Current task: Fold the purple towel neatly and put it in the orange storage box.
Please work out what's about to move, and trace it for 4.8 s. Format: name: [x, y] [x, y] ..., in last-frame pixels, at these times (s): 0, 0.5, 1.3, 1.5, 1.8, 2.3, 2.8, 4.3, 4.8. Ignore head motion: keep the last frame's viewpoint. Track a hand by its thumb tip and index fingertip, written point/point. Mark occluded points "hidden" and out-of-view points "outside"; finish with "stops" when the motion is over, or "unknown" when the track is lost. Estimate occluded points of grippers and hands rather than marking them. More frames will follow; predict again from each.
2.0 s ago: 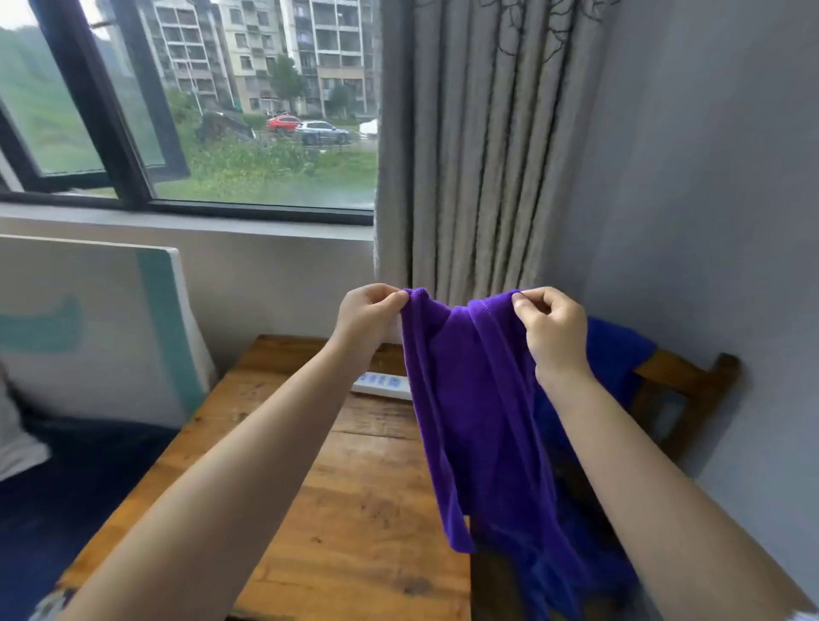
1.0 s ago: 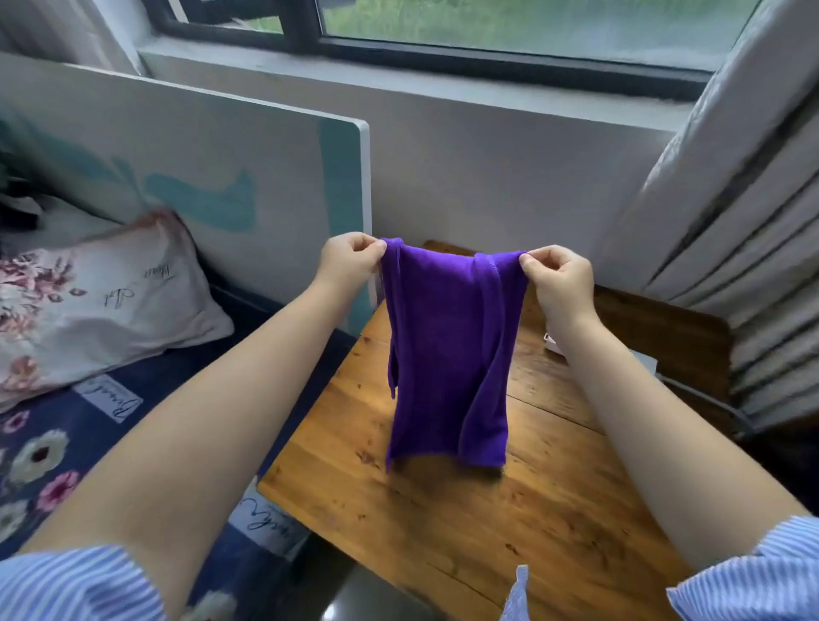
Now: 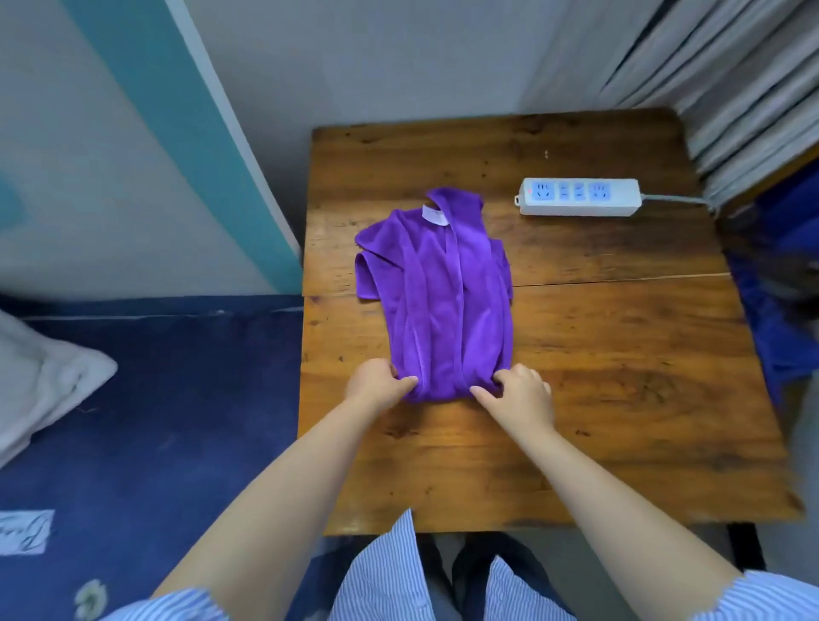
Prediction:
purple towel: [442, 301] [443, 301] [452, 289] [461, 283] [487, 272] outside [457, 263] [463, 387] [463, 371]
left hand: [412, 375]/[397, 384] [408, 383]/[410, 388] [388, 335]/[394, 335] [359, 311]/[360, 309] [339, 226]/[351, 236] outside [346, 292]/[341, 296] [367, 297]/[364, 294] [368, 262]/[360, 263]
right hand: [476, 385]/[497, 380] [458, 376]/[473, 368] [549, 353]/[540, 347] [572, 317]/[575, 323] [610, 183]/[606, 198] outside [569, 268]/[569, 281] [540, 309]/[534, 309] [557, 264]/[547, 265]

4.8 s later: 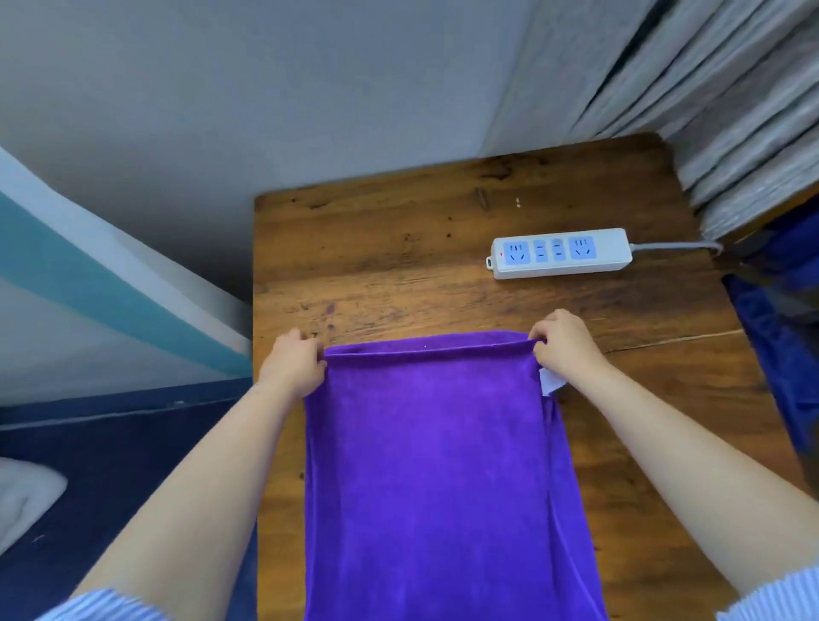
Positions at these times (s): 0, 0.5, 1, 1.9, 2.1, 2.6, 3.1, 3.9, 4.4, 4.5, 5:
purple towel: [442, 484] [436, 475] [430, 483] [388, 404] [382, 297] [403, 415] [290, 254] [401, 478] [404, 522] [402, 506] [406, 454]
left hand: [322, 358]/[315, 355] [331, 368]/[317, 373] [298, 368]/[287, 377] [19, 188]/[2, 209] outside [111, 247]/[71, 257] outside [270, 618]/[251, 620] [262, 575]/[242, 582] [260, 522]/[236, 533] [280, 401]/[270, 412]
right hand: [540, 340]/[530, 338] [498, 356]/[495, 360] [509, 348]/[502, 352] [729, 189]/[713, 166] [778, 136]/[809, 69] [759, 183]/[689, 179] [651, 81]/[602, 75] [577, 569]/[581, 608] [553, 514]/[557, 523] [547, 461]/[541, 477] [523, 364]/[518, 365]

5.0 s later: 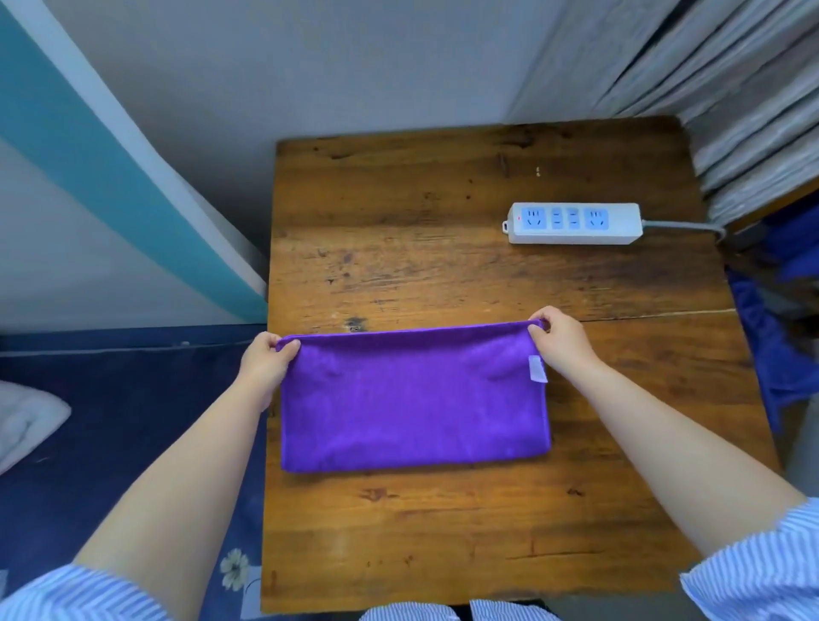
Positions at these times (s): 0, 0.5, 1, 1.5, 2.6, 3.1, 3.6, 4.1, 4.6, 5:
purple towel: [415, 398] [409, 391] [409, 391] [409, 391] [408, 402] [347, 424] [354, 415] [357, 403] [341, 399] [343, 398]
left hand: [295, 340]/[288, 349] [346, 361]/[342, 345] [330, 378]/[307, 347] [341, 455]/[321, 430] [395, 397]/[379, 356] [309, 370]/[319, 360] [367, 357]/[350, 394] [322, 369]/[331, 351] [294, 369]/[288, 339] [295, 420]/[285, 411]
right hand: [532, 323]/[527, 324] [469, 343]/[460, 324] [463, 364]/[471, 342] [475, 444]/[479, 411] [506, 384]/[506, 378] [374, 418]/[374, 390] [379, 429]/[375, 403] [401, 402]/[397, 367] [347, 410]/[355, 362] [351, 412]/[364, 379]

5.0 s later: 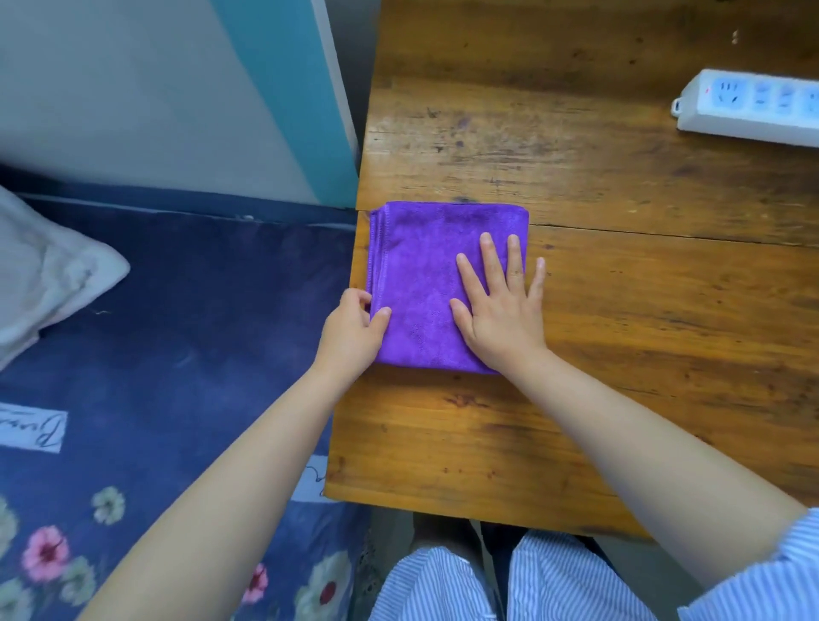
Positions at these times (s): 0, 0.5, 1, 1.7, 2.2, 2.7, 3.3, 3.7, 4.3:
purple towel: [445, 286] [441, 291] [441, 291] [438, 277] [387, 393] outside outside outside outside
left hand: [384, 303]/[370, 294] [376, 325]/[375, 290] [380, 325]/[390, 304] [407, 396]/[412, 352] [325, 488]/[330, 452] outside outside outside outside
right hand: [452, 303]/[464, 274] [443, 275]/[454, 237] [502, 274]/[510, 230] [506, 346]/[493, 340] [472, 375]/[442, 356] outside outside unknown

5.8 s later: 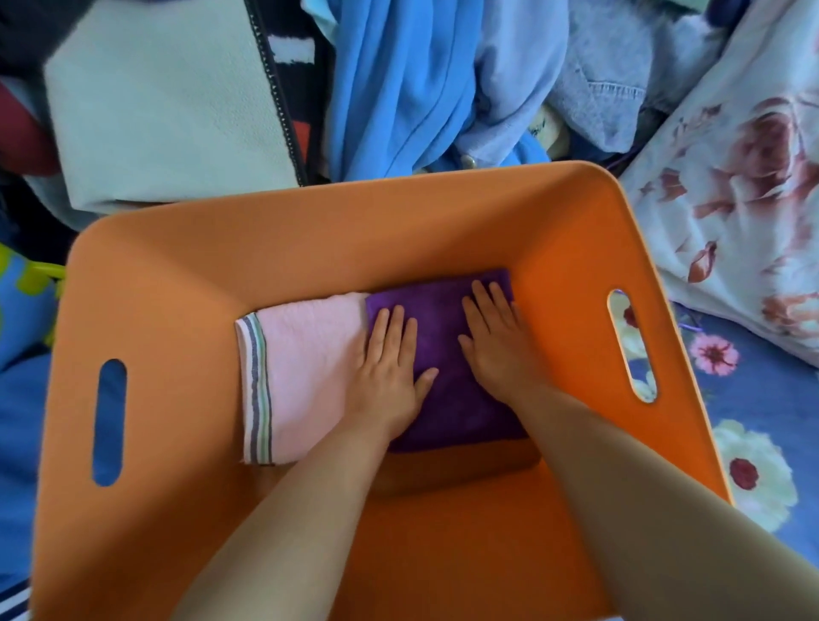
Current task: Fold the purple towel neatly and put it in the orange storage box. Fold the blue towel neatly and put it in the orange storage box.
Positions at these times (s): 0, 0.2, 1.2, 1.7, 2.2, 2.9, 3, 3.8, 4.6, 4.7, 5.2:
purple towel: [445, 361] [444, 359] [513, 508] [513, 508] hidden hidden hidden hidden hidden hidden hidden

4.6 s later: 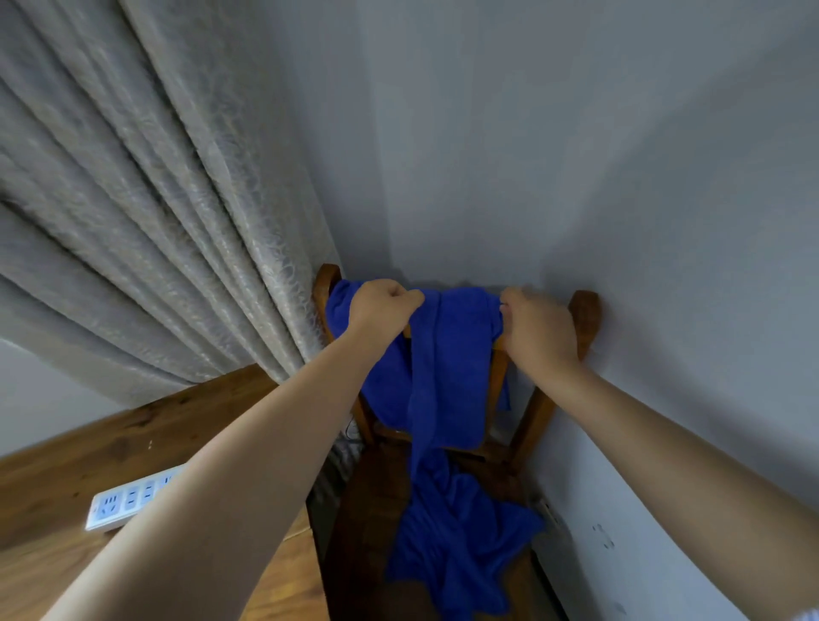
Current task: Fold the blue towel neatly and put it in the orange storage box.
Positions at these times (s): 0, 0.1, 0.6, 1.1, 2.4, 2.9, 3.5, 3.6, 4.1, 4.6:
blue towel: [453, 362] [454, 369] [419, 505] outside outside outside outside outside outside outside
left hand: [412, 299]/[393, 309] [412, 298]/[395, 307] [239, 435]/[222, 482] unknown
right hand: [514, 309]/[509, 319] [515, 297]/[509, 309] [474, 375]/[462, 352] unknown

